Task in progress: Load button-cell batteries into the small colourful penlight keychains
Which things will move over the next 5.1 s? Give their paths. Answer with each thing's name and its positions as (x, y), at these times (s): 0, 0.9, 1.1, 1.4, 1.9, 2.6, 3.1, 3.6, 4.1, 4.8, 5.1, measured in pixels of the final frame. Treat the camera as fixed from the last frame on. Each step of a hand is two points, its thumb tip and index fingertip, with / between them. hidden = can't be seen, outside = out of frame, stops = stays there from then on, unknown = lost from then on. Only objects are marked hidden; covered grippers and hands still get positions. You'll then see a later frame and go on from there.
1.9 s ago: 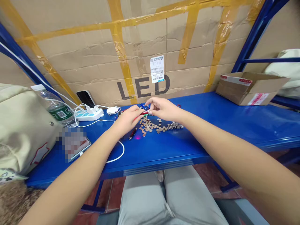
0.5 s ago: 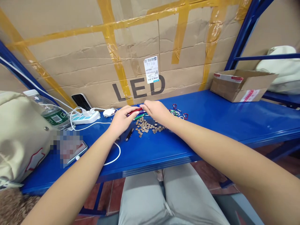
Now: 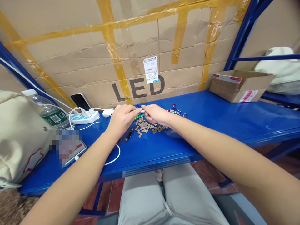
right hand: (141, 105)/(145, 114) (144, 105)/(151, 113) (146, 103)/(152, 111) (158, 103)/(165, 107) (169, 106)/(170, 106) (147, 110)/(146, 110) (142, 109)/(143, 112) (141, 106)/(145, 111) (141, 107)/(146, 116) (170, 104)/(174, 105) (169, 105)/(172, 106)

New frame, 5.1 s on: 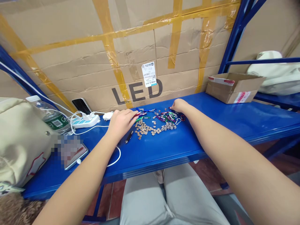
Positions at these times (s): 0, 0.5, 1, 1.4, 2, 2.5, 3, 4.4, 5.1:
red penlight: (135, 115) (132, 114) (134, 124) (133, 126) (131, 120) (129, 116) (133, 119) hidden hidden
silver penlight: hidden hidden hidden hidden hidden hidden hidden (126, 127) (141, 112)
red carabiner clip with end cap: hidden (145, 118) (144, 117) (143, 119) (138, 121) (137, 116) (141, 113) hidden hidden
left hand: (138, 116)/(138, 113) (137, 112)/(134, 119) (141, 128)/(138, 128) (139, 128)/(134, 130) (140, 121)/(132, 125) (137, 115)/(133, 121) (140, 120)/(133, 123) (127, 121)/(123, 125) (143, 117)/(140, 118)
right hand: (167, 107)/(170, 109) (142, 112)/(145, 113) (144, 116)/(146, 117) (143, 121)/(145, 122) (138, 124)/(141, 124) (137, 117)/(142, 121) (142, 112)/(144, 115) (152, 118)/(152, 118) (159, 133)/(158, 133)

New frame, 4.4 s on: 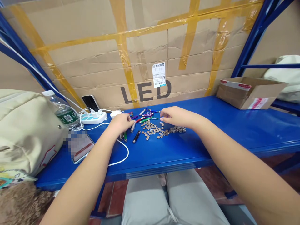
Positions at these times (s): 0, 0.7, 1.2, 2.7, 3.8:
silver penlight: (133, 126) (151, 112) (157, 128) (153, 127) (151, 122)
left hand: (135, 120)/(130, 123) (154, 117)/(149, 118) (162, 129)/(158, 130) (155, 129)/(153, 130) (155, 126)/(154, 128)
right hand: (161, 119)/(161, 119) (167, 135)/(166, 135) (161, 121)/(162, 122) (164, 123)/(160, 123) (161, 118)/(155, 121)

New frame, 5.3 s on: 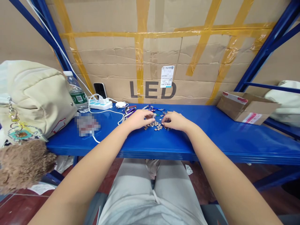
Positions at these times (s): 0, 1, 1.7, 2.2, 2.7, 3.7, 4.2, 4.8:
silver penlight: (153, 117) (153, 118) (151, 114) (151, 114) (150, 112) stops
left hand: (155, 119)/(153, 120) (155, 120)/(154, 123) (153, 118)/(156, 109) (152, 116)/(153, 112) (151, 115)/(153, 111) (153, 112)/(153, 115) (152, 111)/(155, 110) (154, 112)/(156, 112)
right hand: (164, 123)/(162, 125) (158, 116)/(155, 114) (162, 114)/(161, 114) (164, 123)/(164, 125) (166, 111)/(166, 111) (156, 108)/(155, 109) (156, 107)/(158, 112) (155, 111)/(155, 111)

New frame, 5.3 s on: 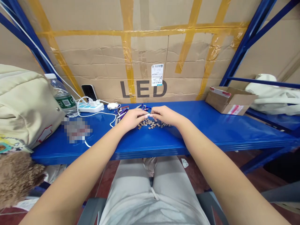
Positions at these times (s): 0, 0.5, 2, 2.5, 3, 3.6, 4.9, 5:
silver penlight: (147, 116) (144, 109) (145, 113) (142, 111) (143, 113) (145, 115) (144, 111) (142, 107)
silver carabiner clip with end cap: hidden hidden (177, 119) (151, 110) (148, 114) (151, 112) (150, 110) (148, 108)
left hand: (148, 116)/(151, 115) (146, 110)/(148, 109) (146, 114)/(148, 113) (145, 108)/(144, 115) unknown
right hand: (151, 115)/(154, 118) (164, 100)/(164, 102) (177, 118)/(178, 121) (153, 111)/(153, 112) (148, 117)/(147, 116) (152, 115)/(152, 115) (150, 111)/(152, 117) (152, 109)/(152, 112)

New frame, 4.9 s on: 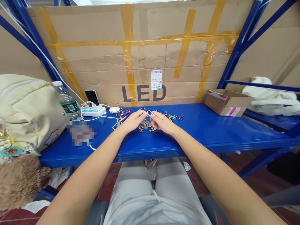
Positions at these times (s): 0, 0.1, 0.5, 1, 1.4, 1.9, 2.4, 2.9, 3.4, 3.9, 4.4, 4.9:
black penlight: hidden hidden (132, 128) (133, 123) (130, 121) (134, 125) (138, 127) stops
left hand: (148, 113)/(148, 117) (142, 110)/(144, 113) (141, 110)/(143, 109) (138, 126)/(133, 127) (134, 122)/(135, 118) (139, 128)/(139, 126) (142, 130)/(143, 128) (140, 128)/(141, 128) (141, 129)/(142, 128) stops
right hand: (151, 114)/(153, 120) (153, 112)/(153, 115) (154, 115)/(152, 114) (153, 129)/(152, 127) (153, 130)/(153, 129) (148, 126)/(148, 127) (145, 126)/(143, 128) (150, 131)/(149, 129) (144, 126)/(144, 125) (143, 127)/(141, 125) (155, 120)/(154, 120) (154, 121)/(155, 121)

